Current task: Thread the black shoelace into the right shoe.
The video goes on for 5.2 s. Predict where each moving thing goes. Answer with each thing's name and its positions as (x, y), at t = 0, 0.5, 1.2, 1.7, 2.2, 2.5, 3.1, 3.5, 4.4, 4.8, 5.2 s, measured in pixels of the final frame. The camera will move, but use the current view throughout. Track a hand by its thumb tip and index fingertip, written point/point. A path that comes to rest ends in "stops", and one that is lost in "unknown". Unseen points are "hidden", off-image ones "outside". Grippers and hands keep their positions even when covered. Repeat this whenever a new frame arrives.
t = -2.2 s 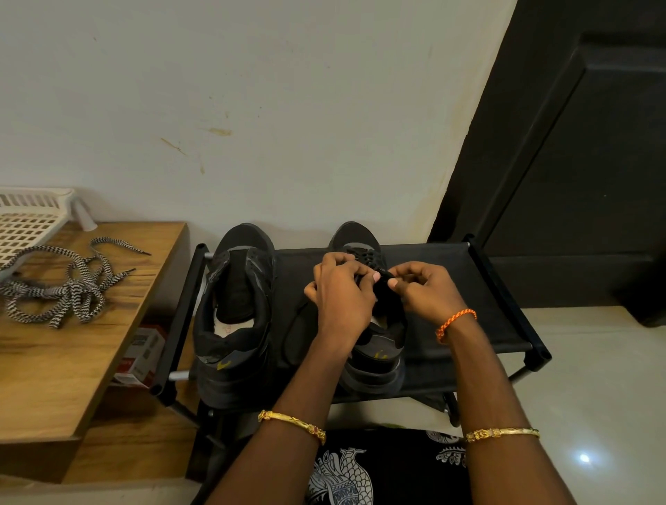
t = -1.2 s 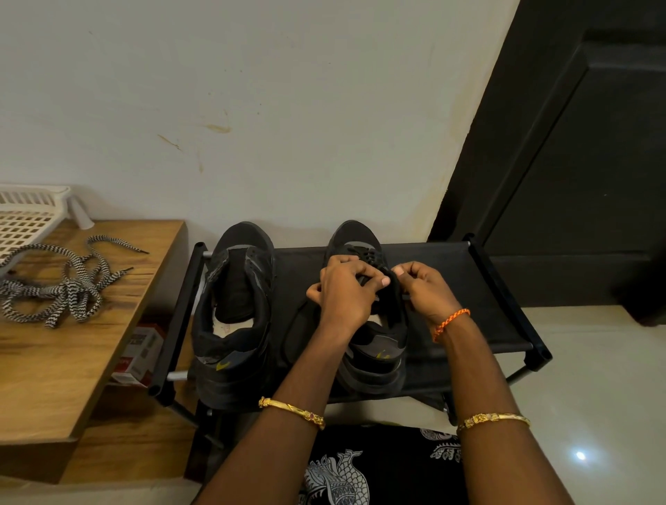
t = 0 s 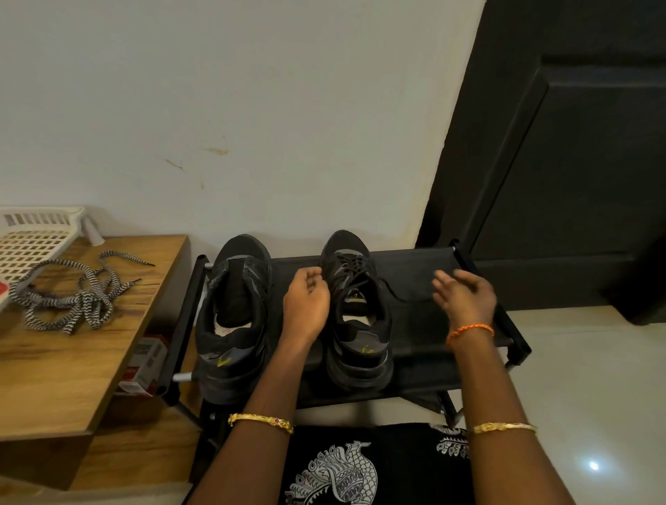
black shoelace: (377, 279) (374, 278) (357, 270) (355, 272) (391, 197) (413, 122) (402, 100) (400, 92) (391, 77) (382, 108) (396, 109)
left hand: (322, 285)/(325, 271) (325, 302)/(328, 295) (341, 273)/(340, 287) (318, 275)/(322, 285) (308, 107)/(342, 105) outside outside outside outside outside outside
right hand: (437, 284)/(440, 271) (428, 291)/(423, 285) (385, 283)/(382, 278) (387, 281)/(382, 287) (419, 76)/(404, 84) outside outside outside outside outside outside

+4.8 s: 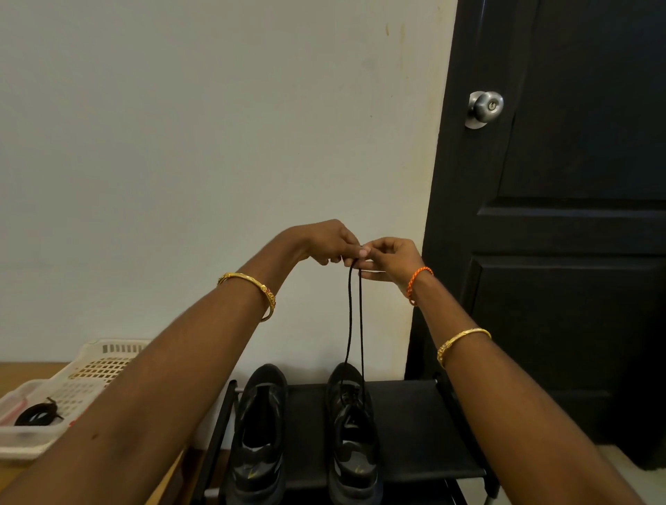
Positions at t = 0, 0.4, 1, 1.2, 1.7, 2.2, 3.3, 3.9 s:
black shoelace: (360, 314) (367, 315) (361, 314) (362, 315) (356, 307) (349, 355) (353, 401) (352, 407)
left hand: (366, 251)/(357, 266) (357, 250)/(356, 261) (348, 258)/(349, 262) (349, 256)/(353, 263) (335, 249)/(342, 262) (314, 308)/(312, 312) (348, 393)/(345, 402) (334, 396)/(334, 409)
right hand: (365, 250)/(362, 252) (362, 260)/(356, 263) (359, 262)/(361, 265) (361, 267)/(364, 265) (381, 257)/(381, 268) (440, 304)/(435, 308) (355, 408)/(356, 405) (371, 408)/(373, 412)

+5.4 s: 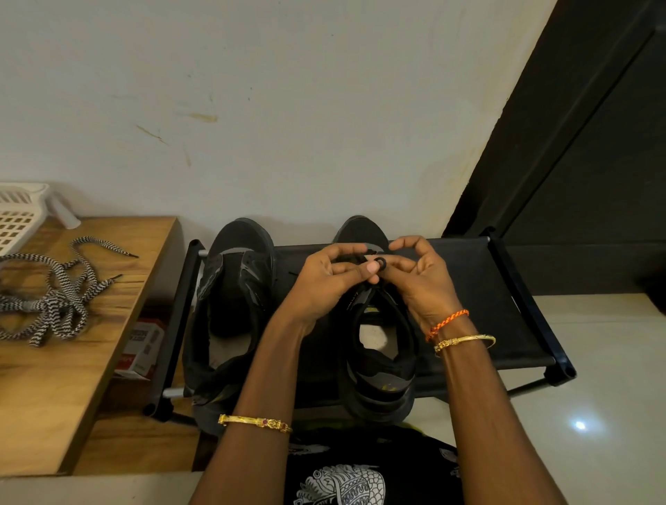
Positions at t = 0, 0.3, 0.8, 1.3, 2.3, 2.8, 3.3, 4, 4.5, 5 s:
black shoelace: (377, 266) (370, 265) (371, 264) (371, 266) (374, 269) (374, 278) (375, 284) (370, 282) (374, 282) (373, 271)
left hand: (375, 266)/(372, 252) (365, 265)/(368, 248) (364, 267)/(369, 249) (359, 259)/(361, 262) (369, 259)/(373, 281) (363, 255)/(371, 268) (360, 247)/(368, 267) (326, 299)/(334, 283) (354, 278)/(356, 286) (346, 251)/(367, 250)
right hand: (373, 264)/(387, 245) (377, 269)/(370, 251) (375, 261)/(370, 256) (380, 249)/(379, 248) (380, 265)/(382, 278) (381, 292)/(393, 308) (392, 295)/(393, 318) (401, 291)/(395, 286) (397, 281)/(396, 290) (396, 252)/(388, 252)

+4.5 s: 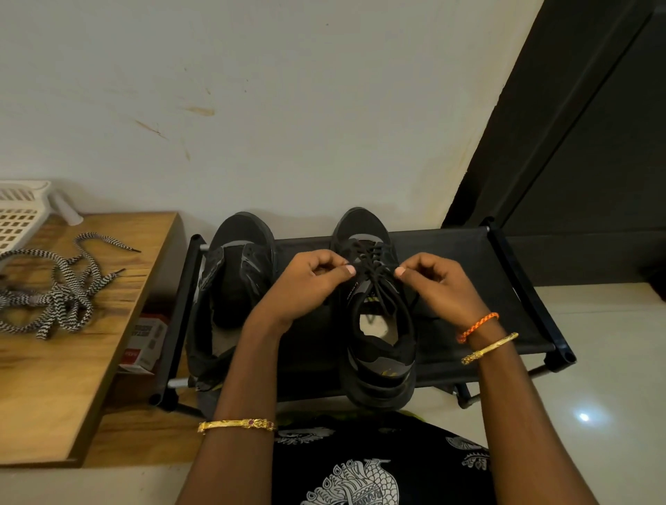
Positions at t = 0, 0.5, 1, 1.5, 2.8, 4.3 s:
black shoelace: (373, 271) (371, 259) (379, 256) (373, 265) (374, 259) (370, 271)
left hand: (353, 267)/(355, 275) (345, 240)/(365, 238) (375, 268)/(376, 254) (366, 262)/(369, 240) (360, 257)/(368, 266) (339, 267)/(344, 276)
right hand: (396, 270)/(395, 278) (395, 241)/(386, 240) (377, 253)/(383, 240) (373, 267)/(367, 241) (390, 241)/(385, 253) (409, 271)/(413, 284)

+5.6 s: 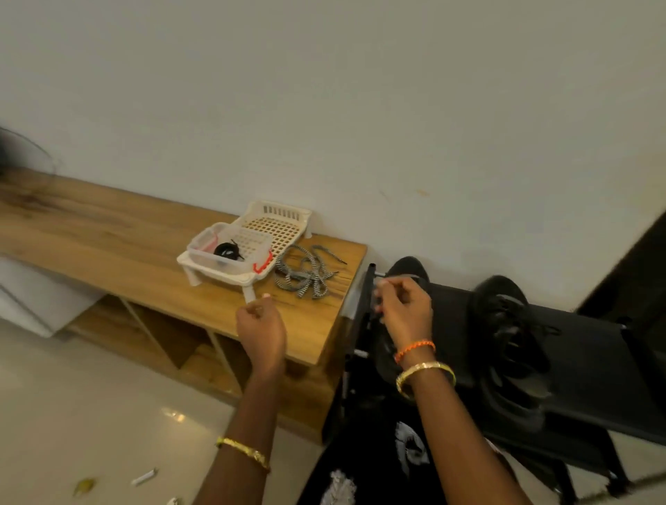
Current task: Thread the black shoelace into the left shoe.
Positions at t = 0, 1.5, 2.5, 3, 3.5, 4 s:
black shoelace: (228, 251) (378, 246) (436, 268) (425, 274) stops
left hand: (260, 293)/(257, 301) (360, 268)/(372, 275) (434, 267)/(432, 266) (413, 280)/(417, 275) (416, 285)/(417, 280) (416, 284)/(416, 280)
right hand: (379, 286)/(374, 289) (394, 246)/(397, 260) (433, 270)/(431, 263) (432, 280)/(433, 283) (428, 280)/(430, 282) (427, 281)/(426, 283)

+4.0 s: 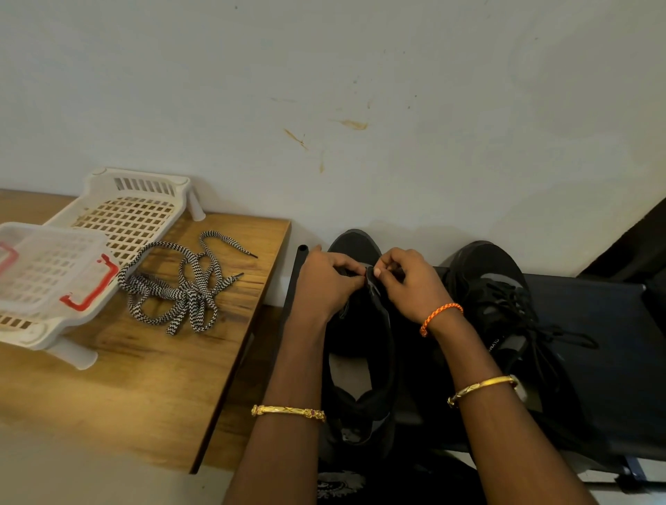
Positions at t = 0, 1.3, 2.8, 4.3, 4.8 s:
black shoelace: (370, 272) (345, 247) (335, 274) (285, 257) (349, 288)
black sneaker: (358, 349) (358, 349) (345, 353) (346, 347) (371, 351)
left hand: (363, 276)/(363, 269) (351, 220)/(350, 220) (333, 276)/(332, 269) (206, 246)/(206, 244) (348, 273)/(351, 271)
right hand: (379, 268)/(378, 272) (357, 234)/(349, 223) (351, 266)/(349, 272) (365, 315)/(387, 289) (409, 321)/(398, 312)

